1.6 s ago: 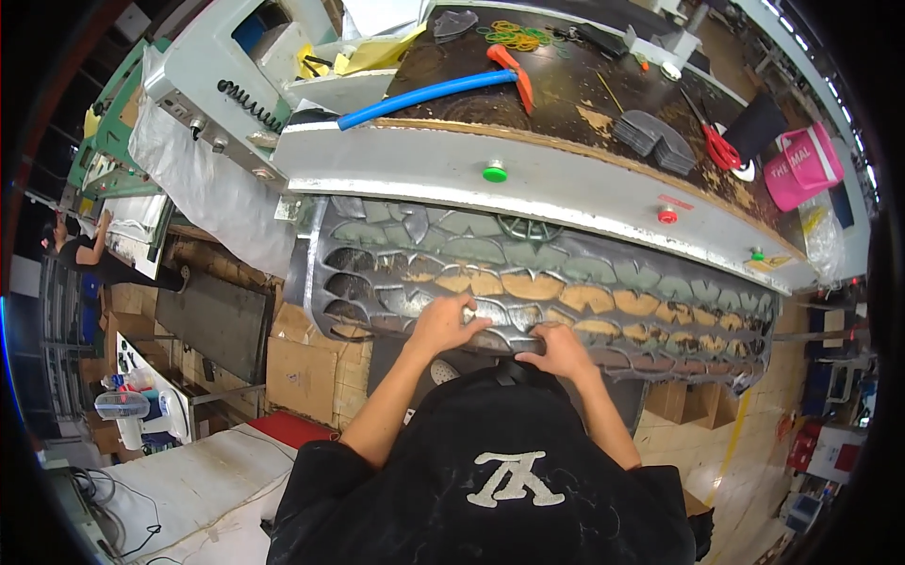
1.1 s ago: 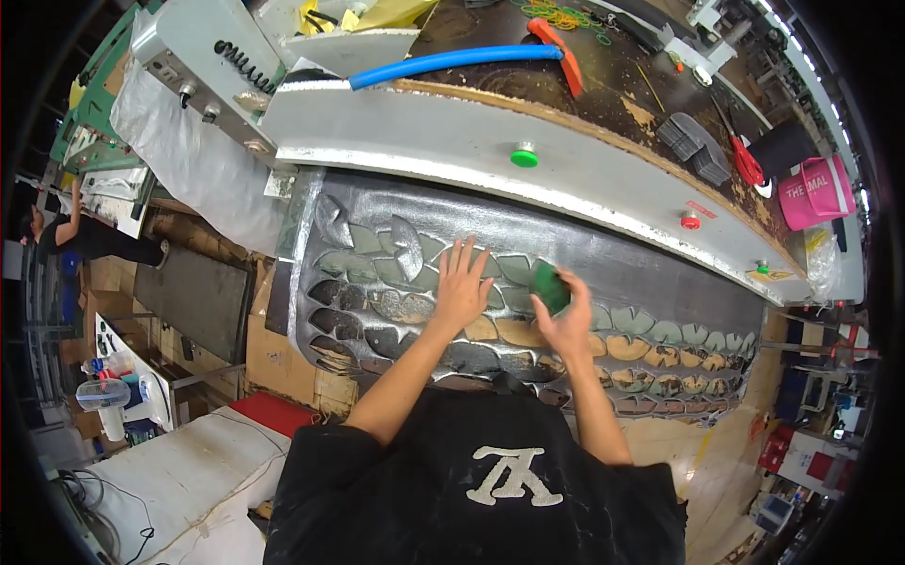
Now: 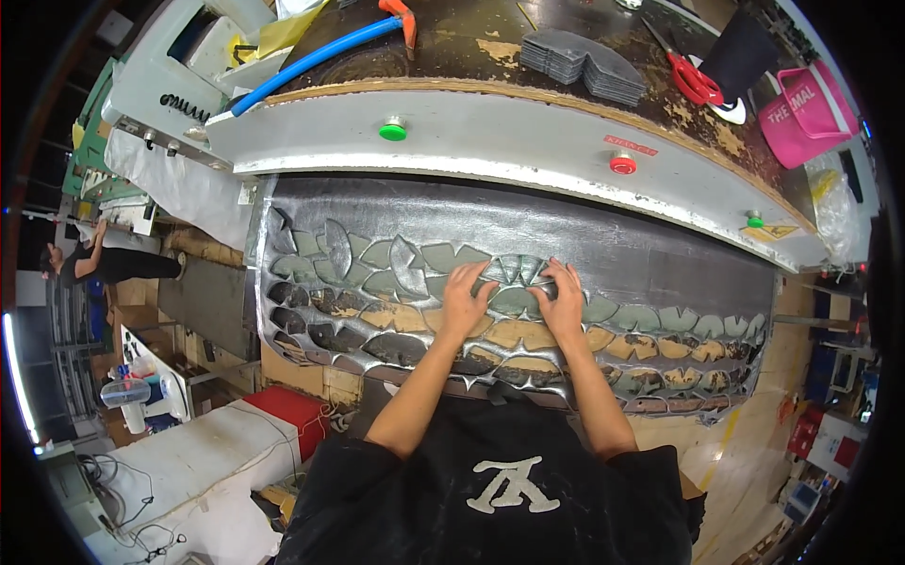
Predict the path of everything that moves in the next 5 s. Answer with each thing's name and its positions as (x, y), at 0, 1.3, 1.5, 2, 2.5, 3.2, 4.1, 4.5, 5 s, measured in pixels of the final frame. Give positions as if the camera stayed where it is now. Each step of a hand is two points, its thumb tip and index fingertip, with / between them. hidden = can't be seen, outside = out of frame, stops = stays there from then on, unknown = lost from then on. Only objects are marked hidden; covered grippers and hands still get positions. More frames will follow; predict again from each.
green metal cutting die: (515, 270) (543, 215) (543, 215) (543, 215) (543, 215) (530, 340) (585, 275) (581, 278) (575, 269)
perforated gray leather sheet on sliding cutting board: (506, 294) (532, 242) (531, 237) (526, 230) (517, 288) stops
gray curved leather cutout: hidden hidden hidden hidden hidden (531, 324) (465, 264) stops
left hand: (495, 281)/(488, 261) (386, 139)/(385, 156) (442, 232)/(433, 233) (488, 322)/(476, 288) (492, 283)/(467, 243) (532, 321)/(533, 325) (557, 288)/(539, 257) (560, 287)/(542, 257) (562, 282)/(542, 250)
right hand: (530, 287)/(544, 268) (519, 338)/(528, 314) (518, 330)/(528, 305) (523, 326)/(538, 298) (518, 307)/(529, 278) (532, 346)/(539, 322) (582, 293)/(595, 282) (580, 291)/(597, 281) (581, 287)/(599, 274)

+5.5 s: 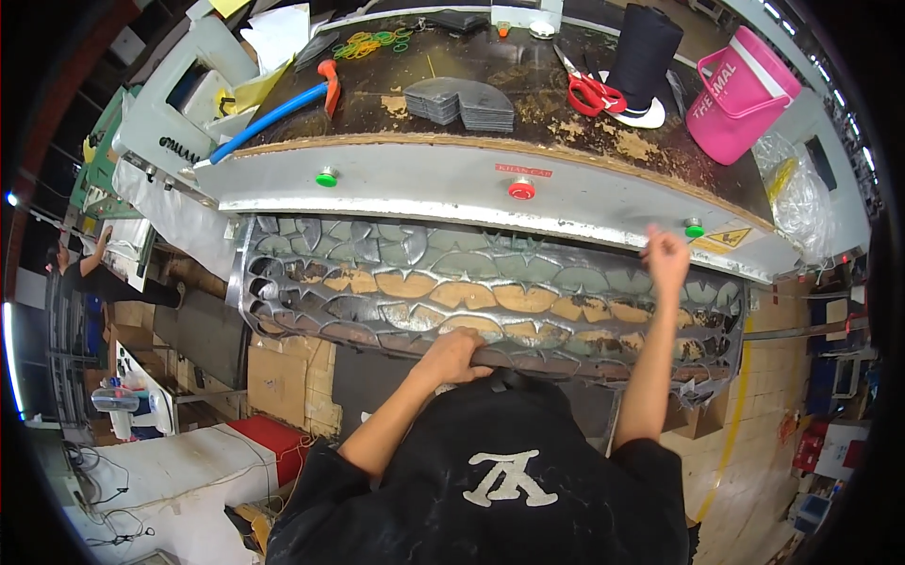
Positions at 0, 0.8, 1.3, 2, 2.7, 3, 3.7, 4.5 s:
green metal cutting die: (520, 244) (520, 244) (520, 244) (509, 326) (575, 304) (564, 300) (564, 298) (577, 245)
perforated gray leather sheet on sliding cutting board: (484, 282) (498, 257) (497, 273) (484, 317) (484, 317) (484, 317) (484, 317) (492, 275)
left hand: (488, 369)/(484, 346) (494, 337)/(471, 314) (493, 349)/(472, 331) (480, 302)/(470, 274) (522, 304)/(503, 271) (548, 317)/(537, 290) (548, 310)/(535, 290) (550, 357)/(531, 339)
right hand: (648, 226)/(645, 247) (545, 348)/(572, 312) (543, 366)/(570, 338) (506, 335)/(522, 309) (569, 325)/(580, 312) (578, 317)/(582, 310) (581, 312)/(585, 307) (647, 251)/(651, 252)

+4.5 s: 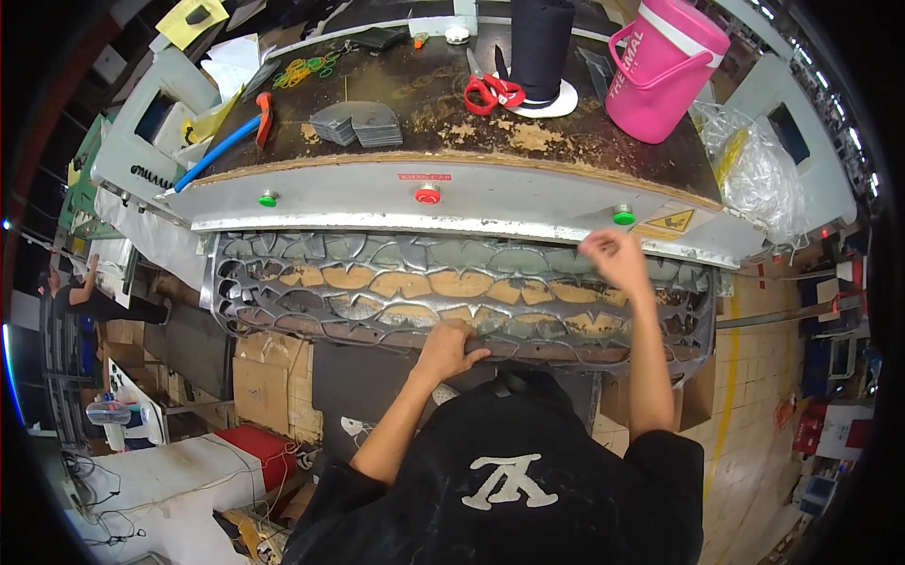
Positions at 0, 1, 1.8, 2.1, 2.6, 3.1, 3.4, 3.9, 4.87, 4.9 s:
green metal cutting die: (506, 243) hidden (501, 325) (544, 351) (562, 306) (550, 302) (554, 301) (556, 296) hidden hidden
perforated gray leather sheet on sliding cutting board: (452, 280) (454, 283) (447, 330) (447, 330) (447, 330) (447, 330) (447, 330) (447, 330) (461, 279) (463, 279)
gray curved leather cutout: hidden hidden hidden (523, 356) (492, 329) (466, 305) stops
left hand: (489, 354)/(470, 337) (496, 358)/(473, 343) (496, 341)/(466, 299) (544, 368)/(538, 337) (508, 307)/(484, 277) (541, 317)/(522, 288) (543, 316)/(523, 289) (546, 312)/(524, 284) (542, 362)/(522, 343) (541, 363)/(521, 343)
right hand: (580, 243)/(587, 245) (522, 371)/(546, 351) (507, 332)/(510, 306) (545, 356)/(548, 349) (566, 325)/(578, 313) (562, 318)/(576, 308) (562, 316)/(577, 306) (564, 312)/(581, 301) (578, 363)/(590, 340) (575, 365)/(589, 339)

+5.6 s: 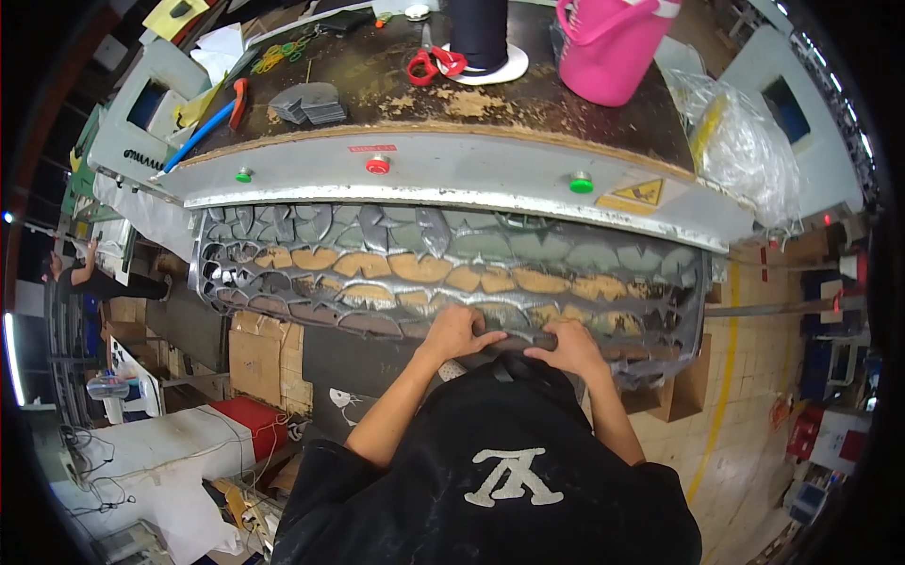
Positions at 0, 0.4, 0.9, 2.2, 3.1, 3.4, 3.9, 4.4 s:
green metal cutting die: (525, 222) (505, 260) (525, 316) (569, 278) (572, 268) (588, 241) hidden hidden
perforated gray leather sheet on sliding cutting board: (438, 264) (432, 297) (432, 297) (432, 297) (432, 297) (444, 272) (459, 251) (453, 249)
left hand: (499, 332)/(478, 325) (490, 266)/(483, 238) (489, 274)/(484, 251) (550, 291)/(539, 271) (553, 281)/(542, 258) (569, 217)/(550, 214) (551, 311)/(533, 303) (552, 329)/(534, 295)
right hand: (531, 354)/(547, 334) (510, 272)/(507, 239) (515, 331)/(530, 306) (581, 294)/(587, 288) (586, 285)/(594, 274) (576, 342)/(582, 320) (585, 344)/(591, 317) (572, 337)/(589, 309)

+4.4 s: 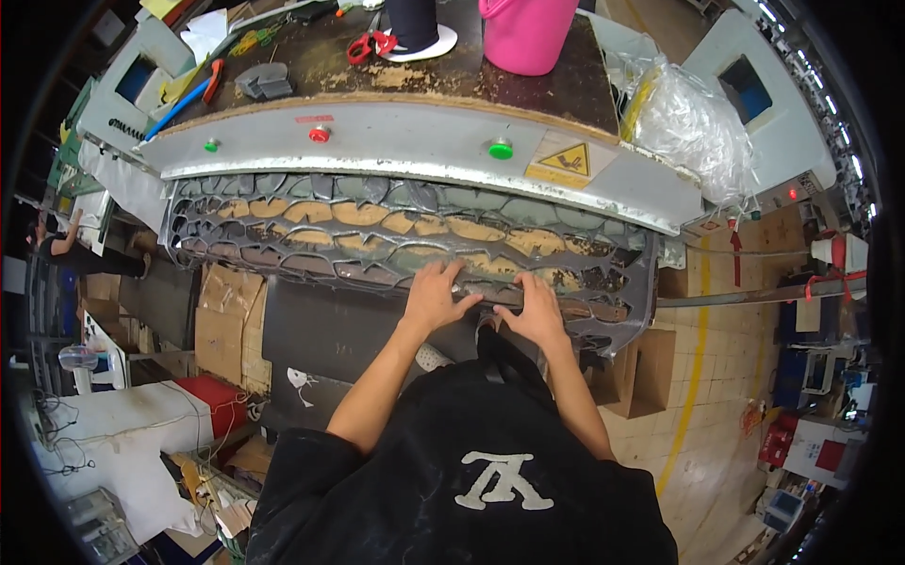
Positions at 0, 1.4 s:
perforated gray leather sheet on sliding cutting board: (400, 222) (386, 270)
left hand: (478, 296)/(461, 262) (513, 289)/(509, 291)

